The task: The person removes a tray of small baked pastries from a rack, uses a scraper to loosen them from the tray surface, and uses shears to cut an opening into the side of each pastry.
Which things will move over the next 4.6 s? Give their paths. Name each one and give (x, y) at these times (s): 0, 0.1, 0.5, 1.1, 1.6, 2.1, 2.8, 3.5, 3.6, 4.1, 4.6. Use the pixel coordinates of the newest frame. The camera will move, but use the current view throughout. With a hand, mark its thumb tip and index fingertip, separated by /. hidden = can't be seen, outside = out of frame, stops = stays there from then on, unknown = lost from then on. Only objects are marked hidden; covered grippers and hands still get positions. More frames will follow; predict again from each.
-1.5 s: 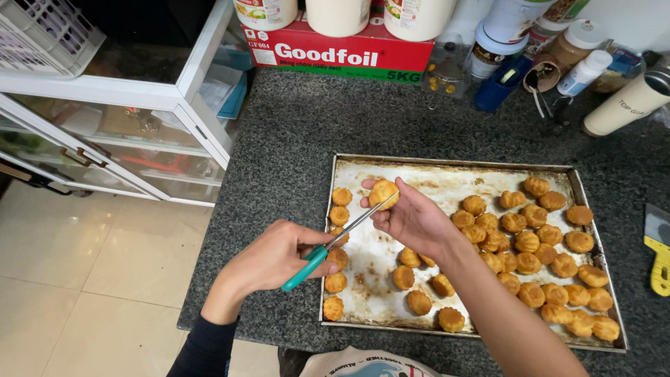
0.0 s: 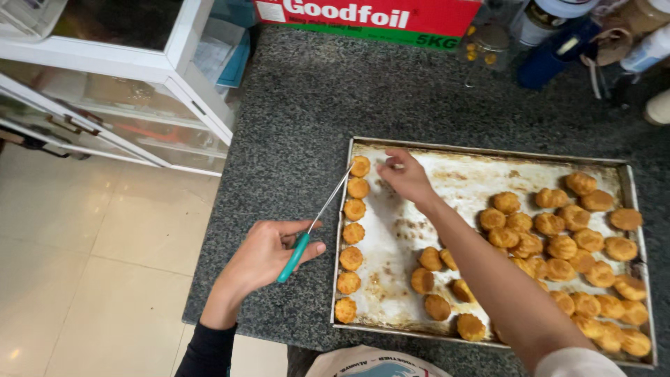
teal-handled scissors: (310, 230) (315, 234) (359, 251) (338, 270) (341, 278) (336, 274) (342, 267) (343, 271) (341, 273) (337, 268) (346, 262)
small golden pastry: (430, 258) (430, 258) (428, 258) (439, 207) (425, 188) (420, 196) (411, 202) (405, 210) (406, 209) (414, 202) (404, 208)
left hand: (323, 250)/(318, 227) (329, 252)/(322, 229) (370, 275)/(363, 248) (353, 294)/(354, 265) (351, 312)/(359, 276) (346, 307)/(354, 273) (349, 302)/(346, 258) (349, 306)/(353, 268) (350, 305)/(357, 270) (348, 293)/(353, 264) (349, 294)/(344, 270)
right hand: (379, 170)/(386, 153) (397, 177)/(402, 163) (443, 261)/(421, 238) (454, 211)/(434, 184) (451, 181)/(420, 167) (444, 189)/(410, 173) (433, 192)/(402, 183) (427, 195)/(391, 191) (427, 195)/(392, 189) (431, 190)/(400, 182) (415, 206)/(399, 189)

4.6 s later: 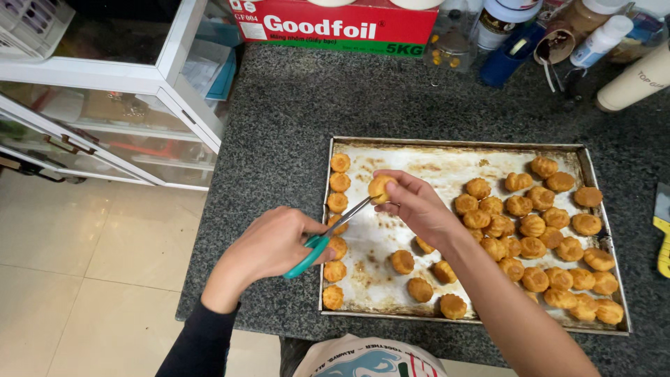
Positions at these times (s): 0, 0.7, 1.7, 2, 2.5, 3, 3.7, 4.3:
teal-handled scissors: (329, 232) (332, 229) (300, 221) (325, 225) (330, 248) (322, 252) (319, 241) (330, 239)
small golden pastry: (381, 188) (383, 188) (355, 150) stops
small golden pastry: (402, 262) (402, 262) (402, 262) (402, 262) (403, 225) (401, 177) (394, 172) (386, 185)
left hand: (332, 259)/(328, 242) (334, 257)/(336, 236) (311, 239)/(299, 227) (335, 244)/(325, 231) (339, 271)/(332, 249) (331, 277)/(338, 250) (329, 265)/(330, 238) (338, 265)/(337, 233)
right hand: (390, 183)/(376, 173) (398, 175)/(374, 175) (372, 153)/(386, 140) (395, 215)/(394, 203) (393, 244)/(393, 211) (424, 163)/(389, 162) (412, 158)/(387, 155) (403, 170)/(373, 172)

